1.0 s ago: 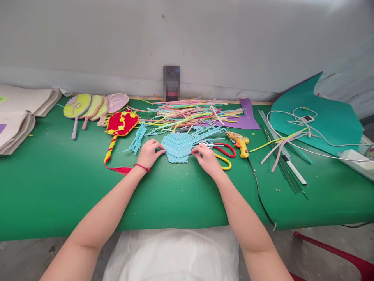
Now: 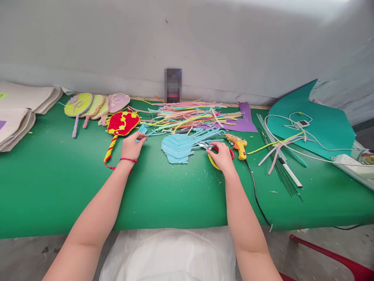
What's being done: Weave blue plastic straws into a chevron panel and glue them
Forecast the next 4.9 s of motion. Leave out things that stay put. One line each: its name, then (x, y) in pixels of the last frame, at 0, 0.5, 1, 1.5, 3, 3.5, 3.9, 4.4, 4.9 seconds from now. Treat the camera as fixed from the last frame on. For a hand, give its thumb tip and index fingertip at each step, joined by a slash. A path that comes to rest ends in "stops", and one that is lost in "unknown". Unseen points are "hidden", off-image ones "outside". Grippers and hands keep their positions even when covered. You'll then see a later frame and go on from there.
left hand: (145, 139)/(146, 137) (144, 135)/(144, 144) (146, 139)/(145, 142) (151, 141)/(148, 144) (181, 168)/(178, 152) (180, 175)/(175, 156) (180, 174)/(175, 157) (178, 168)/(176, 154) (139, 140)/(137, 137)
right hand: (209, 150)/(209, 145) (208, 151)/(210, 144) (209, 150)/(209, 143) (195, 152)/(191, 149) (190, 152)/(188, 151) (181, 174)/(180, 156) (181, 173)/(180, 156) (181, 170)/(178, 155) (189, 156)/(187, 152)

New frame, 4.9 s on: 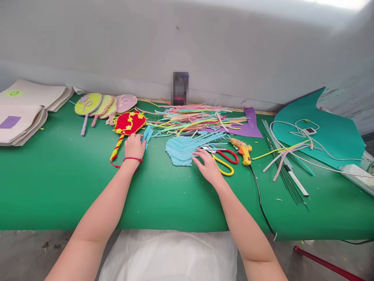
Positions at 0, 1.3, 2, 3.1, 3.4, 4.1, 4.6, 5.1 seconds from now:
bundle of short light-blue straws: (146, 138) (184, 167) (184, 165) (191, 171) (194, 173) (217, 163) (210, 167) (193, 179)
single light-blue straw: hidden hidden hidden (177, 167) (174, 166) (164, 168) (184, 175) (184, 175)
left hand: (144, 141)/(143, 137) (185, 164)/(185, 158) (184, 161)/(185, 159) (187, 170)/(182, 175) (185, 166)/(180, 176) (177, 160)/(172, 172) (186, 172)/(191, 169) (188, 166)/(184, 172)
right hand: (193, 158)/(192, 155) (187, 162)/(180, 169) (190, 161)/(183, 162) (187, 163)/(188, 167) (188, 164)/(191, 168) (213, 154)/(217, 163) (205, 155)/(205, 162) (186, 171)/(187, 175)

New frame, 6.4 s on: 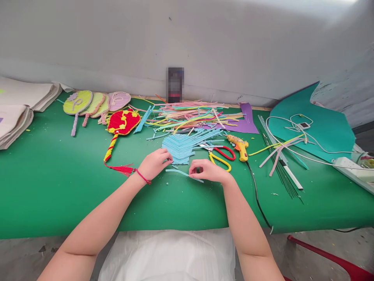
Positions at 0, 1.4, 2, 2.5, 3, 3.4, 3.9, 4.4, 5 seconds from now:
single light-blue straw: (185, 174) (199, 164) (186, 167) (172, 152) (180, 150) (184, 144) (169, 158) (175, 157) (177, 155)
left hand: (172, 160)/(172, 163) (150, 145)/(151, 145) (183, 171)/(184, 163) (165, 142)/(170, 149) (160, 140)/(166, 144) (166, 144)/(167, 142) (180, 160)/(179, 160) (178, 154)/(179, 159) (171, 146)/(173, 153)
right hand: (190, 176)/(192, 178) (201, 168)/(202, 168) (187, 171)/(189, 169) (188, 163)/(189, 165) (193, 155)/(195, 158) (198, 151)/(199, 155) (184, 160)/(183, 164) (184, 162)/(186, 165) (189, 160)/(191, 164)

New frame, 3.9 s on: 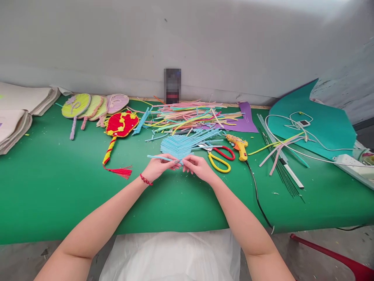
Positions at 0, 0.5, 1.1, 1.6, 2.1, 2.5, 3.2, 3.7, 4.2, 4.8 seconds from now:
single light-blue straw: (167, 159) (173, 159) (175, 157) (176, 155) (175, 157) (173, 154) (174, 153) (173, 152) (176, 154) (178, 155)
left hand: (179, 161)/(178, 161) (176, 155)/(178, 160) (169, 148)/(171, 154) (164, 144)/(167, 149) (162, 145)/(164, 149) (161, 144)/(159, 147) (160, 142)/(158, 147) (161, 142)/(159, 146) (165, 146)/(163, 150) (167, 148)/(165, 151)
right hand: (183, 161)/(182, 165) (183, 163)/(185, 166) (187, 161)/(190, 165) (189, 159)/(190, 162) (186, 161)/(187, 166) (187, 161)/(188, 165) (189, 160)/(186, 162) (190, 158)/(187, 158) (192, 155)/(188, 151) (186, 159)/(182, 150)

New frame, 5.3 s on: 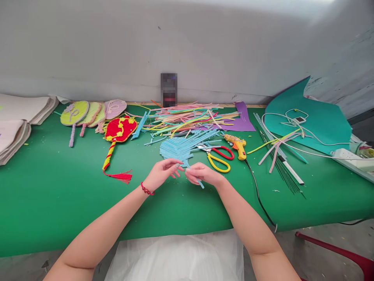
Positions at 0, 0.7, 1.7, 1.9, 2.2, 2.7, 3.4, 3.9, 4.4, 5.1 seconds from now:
single light-blue straw: (190, 174) (188, 174) (175, 160) (173, 157) (172, 158) hidden hidden hidden hidden hidden
left hand: (181, 165)/(183, 165) (173, 156)/(172, 160) (166, 151)/(165, 155) (157, 146)/(159, 149) (178, 170)/(182, 161) (180, 180)/(175, 163) (180, 179)/(173, 162) unknown
right hand: (186, 170)/(196, 182) (185, 176)/(198, 187) (186, 163)/(189, 164) (185, 163)/(188, 166) (182, 165)/(183, 168) (179, 166)/(181, 169) (179, 164)/(180, 165) (178, 163)/(179, 165) (178, 164)/(179, 165) (182, 163)/(180, 164)

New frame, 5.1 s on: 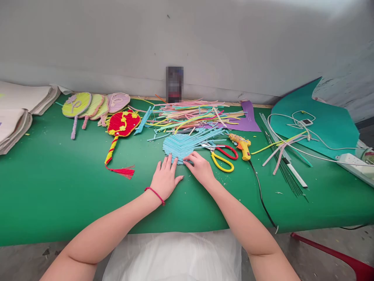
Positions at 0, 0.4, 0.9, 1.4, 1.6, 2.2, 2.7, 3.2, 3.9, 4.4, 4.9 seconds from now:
right hand: (186, 161)/(183, 162) (184, 162)/(183, 164) (183, 162)/(182, 162) (183, 161)/(182, 163) (183, 161)/(182, 162) (183, 159)/(182, 161) (183, 159)/(182, 160) (186, 158)/(182, 160) (193, 155)/(192, 157) stops

